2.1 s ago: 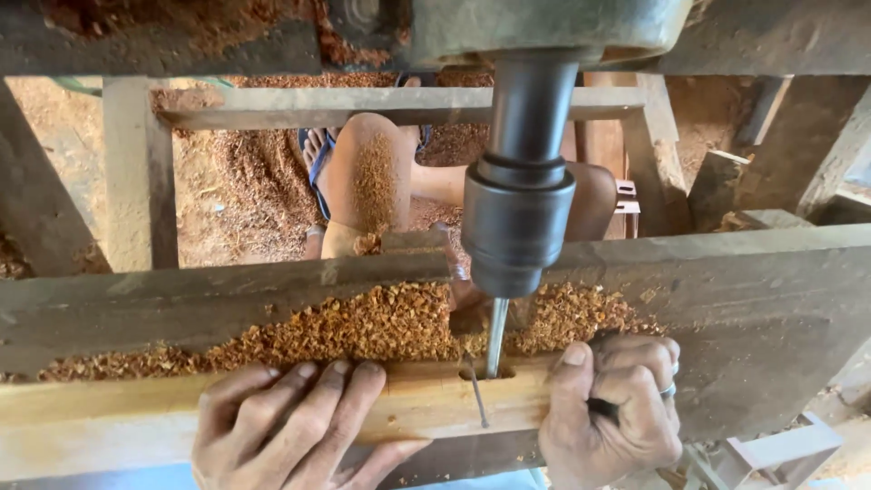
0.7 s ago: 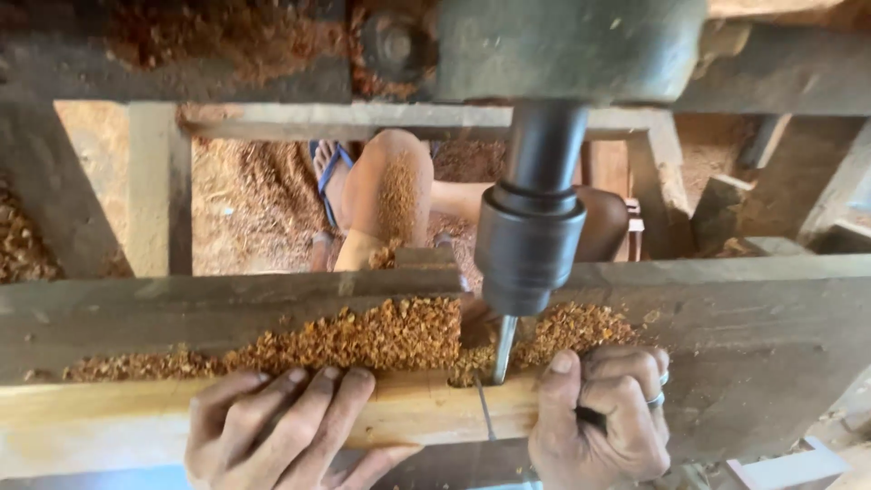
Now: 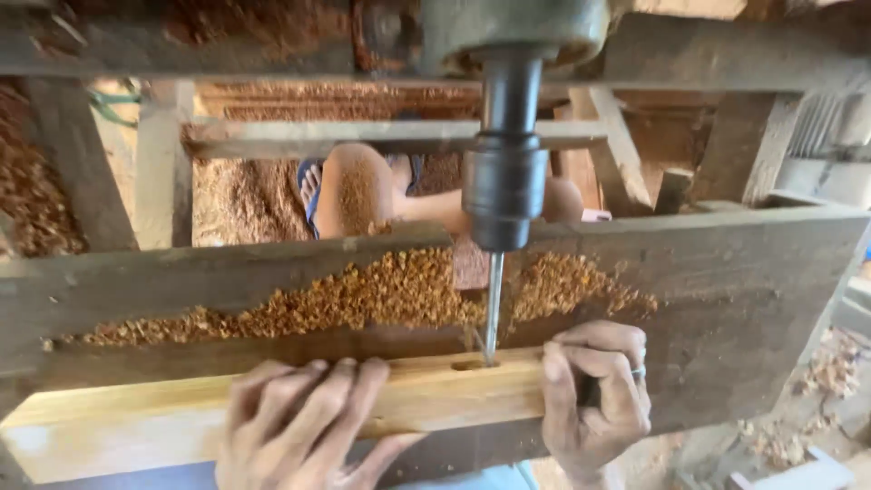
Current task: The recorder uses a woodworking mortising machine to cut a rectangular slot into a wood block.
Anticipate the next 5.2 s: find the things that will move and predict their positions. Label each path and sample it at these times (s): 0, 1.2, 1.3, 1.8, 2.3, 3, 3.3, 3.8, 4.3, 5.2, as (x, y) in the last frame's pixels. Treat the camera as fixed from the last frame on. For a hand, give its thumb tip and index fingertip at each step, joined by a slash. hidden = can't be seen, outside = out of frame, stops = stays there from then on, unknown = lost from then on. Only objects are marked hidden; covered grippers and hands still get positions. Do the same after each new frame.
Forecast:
long light wood block: (320, 408) (343, 388) (345, 387) (345, 380) (360, 377) (357, 369) (354, 367) (355, 368) (333, 380) (350, 362)
left hand: (411, 432)/(373, 360) (403, 418)/(370, 356) (404, 417)/(373, 353) (406, 409)/(372, 351) (416, 396)/(381, 348) (412, 392)/(378, 343) (411, 390)/(379, 340) (411, 391)/(381, 338) (409, 408)/(369, 339) (414, 387)/(379, 333)
right hand: (567, 337)/(572, 363) (552, 321)/(564, 368) (551, 319)/(563, 365) (556, 318)/(565, 365) (562, 318)/(567, 362) (562, 317)/(571, 360) (559, 315)/(565, 357) (563, 309)/(570, 353) (554, 315)/(561, 358) (563, 312)/(572, 358)

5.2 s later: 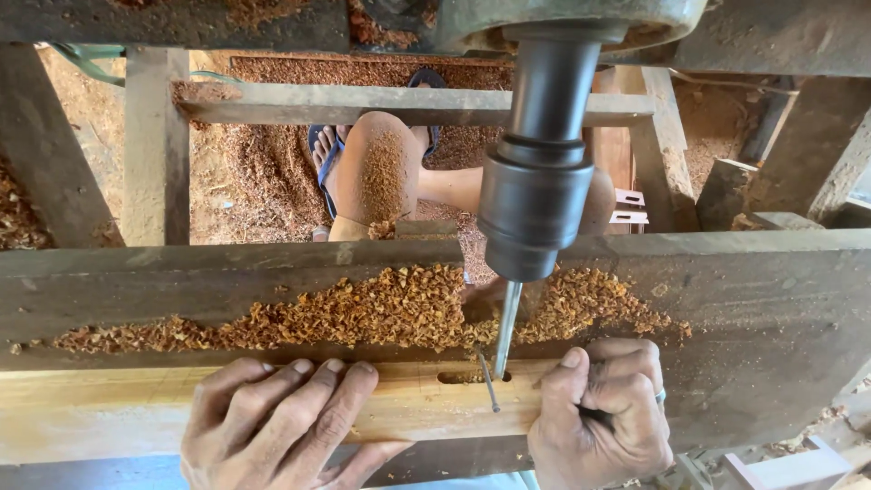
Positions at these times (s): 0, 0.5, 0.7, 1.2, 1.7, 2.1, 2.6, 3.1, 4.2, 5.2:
long light wood block: (324, 406) (329, 397) (331, 396) (333, 396) (335, 397) (333, 395) (334, 393) (334, 393) (323, 387) (319, 388)
left hand: (400, 425)/(358, 370) (400, 420)/(361, 365) (402, 418)/(362, 363) (401, 418)/(366, 366) (402, 416)/(365, 362) (403, 415)/(367, 361) (405, 413)/(367, 360) (404, 413)/(368, 357) (399, 410)/(358, 352) (397, 420)/(356, 355)
right hand: (572, 346)/(580, 404) (576, 346)/(582, 396) (574, 346)/(579, 398) (580, 345)/(583, 397) (582, 342)/(582, 395) (586, 337)/(589, 393) (584, 340)/(591, 391) (587, 332)/(598, 391) (583, 324)/(588, 385) (574, 332)/(580, 390)

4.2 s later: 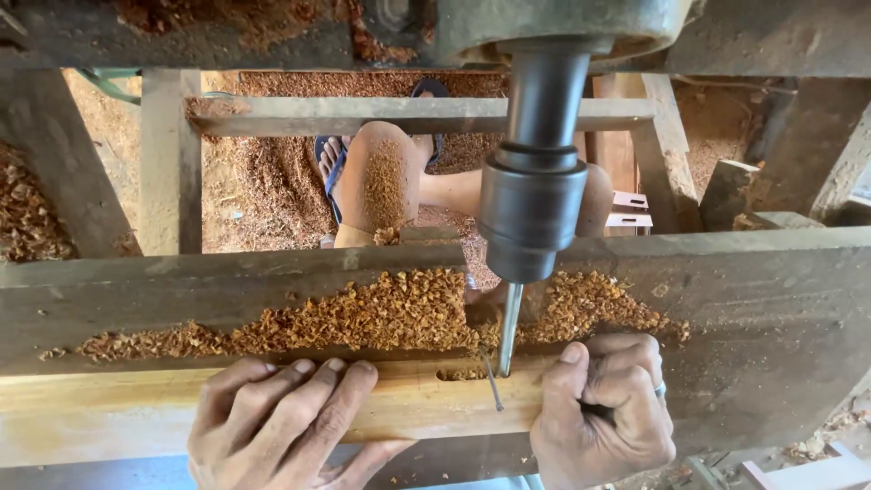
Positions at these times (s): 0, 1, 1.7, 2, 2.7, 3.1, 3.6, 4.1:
long light wood block: (324, 404) (320, 406) (327, 403) (327, 400) (379, 397) outside (433, 379) outside
left hand: (399, 425)/(358, 369) (397, 436)/(356, 373) (401, 422)/(363, 364) (402, 421)/(363, 363) (383, 418)/(377, 394) (385, 475)/(366, 419) (342, 320)/(345, 293) outside/(340, 444)

